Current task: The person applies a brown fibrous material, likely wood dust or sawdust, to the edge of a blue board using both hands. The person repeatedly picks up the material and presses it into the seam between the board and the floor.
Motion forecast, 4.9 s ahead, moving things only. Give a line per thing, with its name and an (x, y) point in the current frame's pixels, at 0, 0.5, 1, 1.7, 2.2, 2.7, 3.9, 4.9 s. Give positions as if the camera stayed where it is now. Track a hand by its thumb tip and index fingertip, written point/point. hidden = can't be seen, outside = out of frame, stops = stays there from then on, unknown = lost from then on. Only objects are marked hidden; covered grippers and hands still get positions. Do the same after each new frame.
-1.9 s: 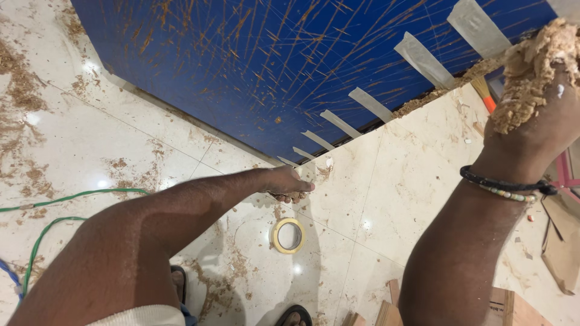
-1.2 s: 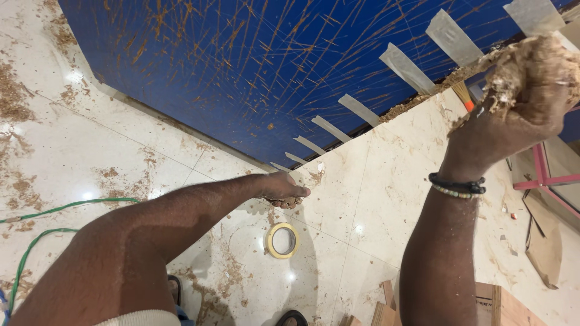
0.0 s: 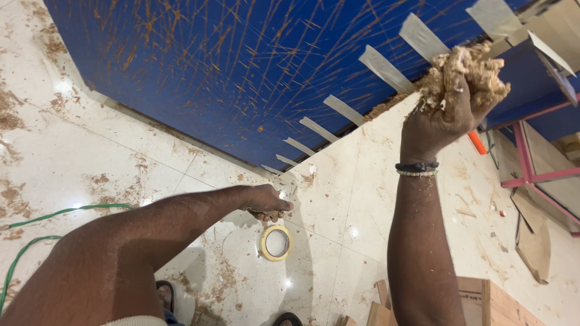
handful of brown sawdust paste: (460, 72) (409, 106) (448, 106) (489, 65) (500, 43) outside (562, 49) outside
right hand: (441, 77)/(454, 64) (392, 109)/(397, 107) (411, 107)/(454, 97) (470, 51)/(494, 56) (508, 23)/(539, 11) outside/(577, 45) (512, 89)/(552, 42) (501, 64)/outside

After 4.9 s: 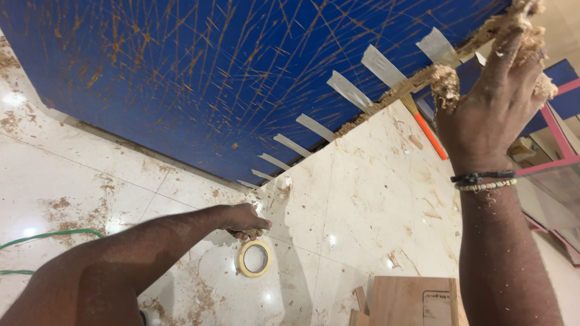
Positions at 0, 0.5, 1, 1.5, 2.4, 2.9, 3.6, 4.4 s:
lump of brown sawdust paste: (246, 234) (244, 236) (277, 208) (294, 217) (295, 210) (300, 210) (294, 202) (284, 205)
handful of brown sawdust paste: (521, 45) (460, 69) (313, 203) (309, 214) (312, 207) (309, 206) (461, 122) (516, 55)
left hand: (273, 226)/(257, 232) (269, 228)/(252, 235) (288, 180)/(289, 215) (295, 223)/(297, 221) (302, 227)/(289, 215) (302, 228)/(289, 208) (314, 227)/(295, 207) (299, 223)/(284, 210)
right hand: (444, 87)/(521, 34) (393, 113)/(451, 63) (301, 213)/(300, 192) (301, 222)/(302, 208) (306, 212)/(300, 202) (301, 215)/(303, 201) (460, 113)/(464, 104) (498, 65)/(512, 35)

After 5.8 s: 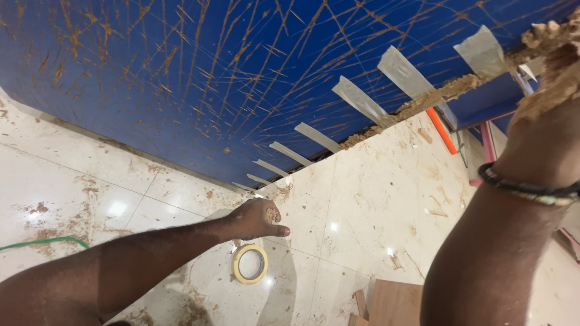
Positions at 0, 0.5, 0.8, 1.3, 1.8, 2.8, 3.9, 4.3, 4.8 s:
lump of brown sawdust paste: (271, 214) (267, 216) stops
handful of brown sawdust paste: (557, 54) (462, 75) (517, 108) (538, 76) (550, 51) (550, 40) (571, 29) outside (561, 49)
left hand: (286, 234)/(272, 221) (282, 236)/(266, 212) (278, 238)/(264, 215) (276, 239)/(264, 217) (277, 238)/(265, 217) (271, 240)/(259, 213) (270, 236)/(259, 211) (276, 237)/(264, 207) (273, 238)/(263, 217)
right hand: (573, 40)/(552, 15) (459, 66)/(474, 56) (543, 94)/(545, 79) (546, 68)/(539, 65) (550, 49)/(546, 33) (539, 45)/(564, 29) (576, 10)/(561, 5) outside (467, 90)/(557, 32)

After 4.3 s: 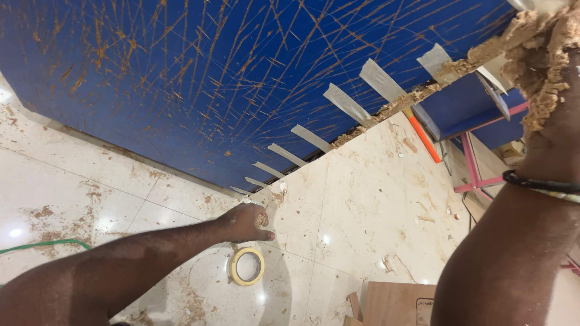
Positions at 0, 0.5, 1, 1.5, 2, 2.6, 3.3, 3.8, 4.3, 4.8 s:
lump of brown sawdust paste: (261, 220) (260, 220) (259, 222) (257, 226) (254, 225) (251, 227) (247, 228) (233, 235) (241, 234) (233, 235)
handful of brown sawdust paste: (544, 41) (508, 63) (535, 50) (476, 72) (501, 71) (442, 101) (467, 83) (384, 120) (346, 144) (367, 136)
left hand: (273, 240)/(261, 212) (270, 240)/(260, 221) (267, 242)/(256, 214) (265, 246)/(255, 217) (262, 247)/(252, 224) (259, 247)/(249, 222) (255, 248)/(247, 224) (243, 254)/(232, 232) (247, 256)/(238, 229) (242, 255)/(232, 230)
right hand: (573, 44)/(556, 34) (438, 98)/(503, 50) (491, 73)/(567, 36) (413, 108)/(467, 69) (409, 105)/(478, 76) (383, 134)/(422, 100) (388, 118)/(438, 86) (333, 145)/(364, 119) (306, 166)/(326, 143) (353, 131)/(380, 121)

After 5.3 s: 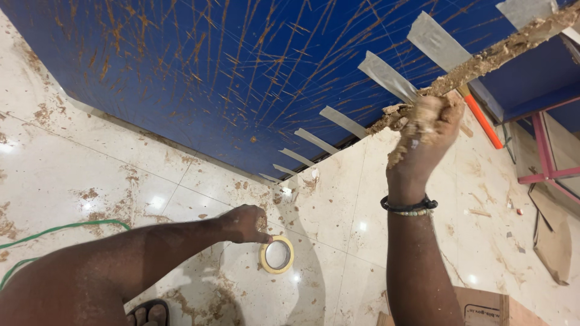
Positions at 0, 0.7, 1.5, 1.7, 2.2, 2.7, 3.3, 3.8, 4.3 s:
lump of brown sawdust paste: (261, 223) (262, 228) (259, 229) (261, 229) (263, 229) (266, 223) (286, 206) (302, 203) (299, 198)
handful of brown sawdust paste: (424, 116) (387, 134) (431, 111) (448, 107) (508, 65) (541, 50) (413, 173) (312, 205) (308, 197)
left hand: (270, 242)/(261, 220) (269, 249)/(261, 217) (267, 249)/(259, 220) (268, 250)/(260, 221) (270, 250)/(261, 222) (273, 239)/(267, 217) (295, 209)/(288, 210) (305, 217)/(301, 199) (304, 213)/(295, 204)
right hand: (434, 107)/(433, 101) (363, 131)/(404, 112) (411, 107)/(451, 100) (416, 98)/(490, 102) (478, 47)/(524, 49) (551, 27)/(546, 24) (431, 165)/(407, 165) (305, 214)/(301, 199) (301, 203)/(300, 191)

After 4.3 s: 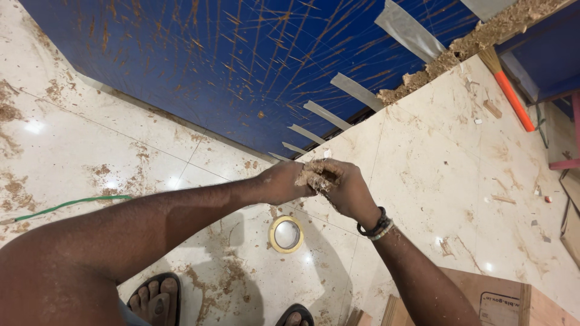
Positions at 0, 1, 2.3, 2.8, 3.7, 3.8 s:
lump of brown sawdust paste: (309, 177) (296, 180) (288, 192) (287, 196) stops
handful of brown sawdust paste: (318, 177) (382, 120) (371, 120) (401, 108) (390, 109) (384, 110)
left hand: (313, 193)/(305, 184) (308, 201)/(296, 178) (294, 214)/(287, 183) (293, 216)/(285, 186) stops
right hand: (310, 182)/(310, 170) (377, 116)/(387, 112) (355, 121)/(379, 106) (377, 102)/(413, 94) (380, 100)/(446, 82) (375, 103)/(430, 82)

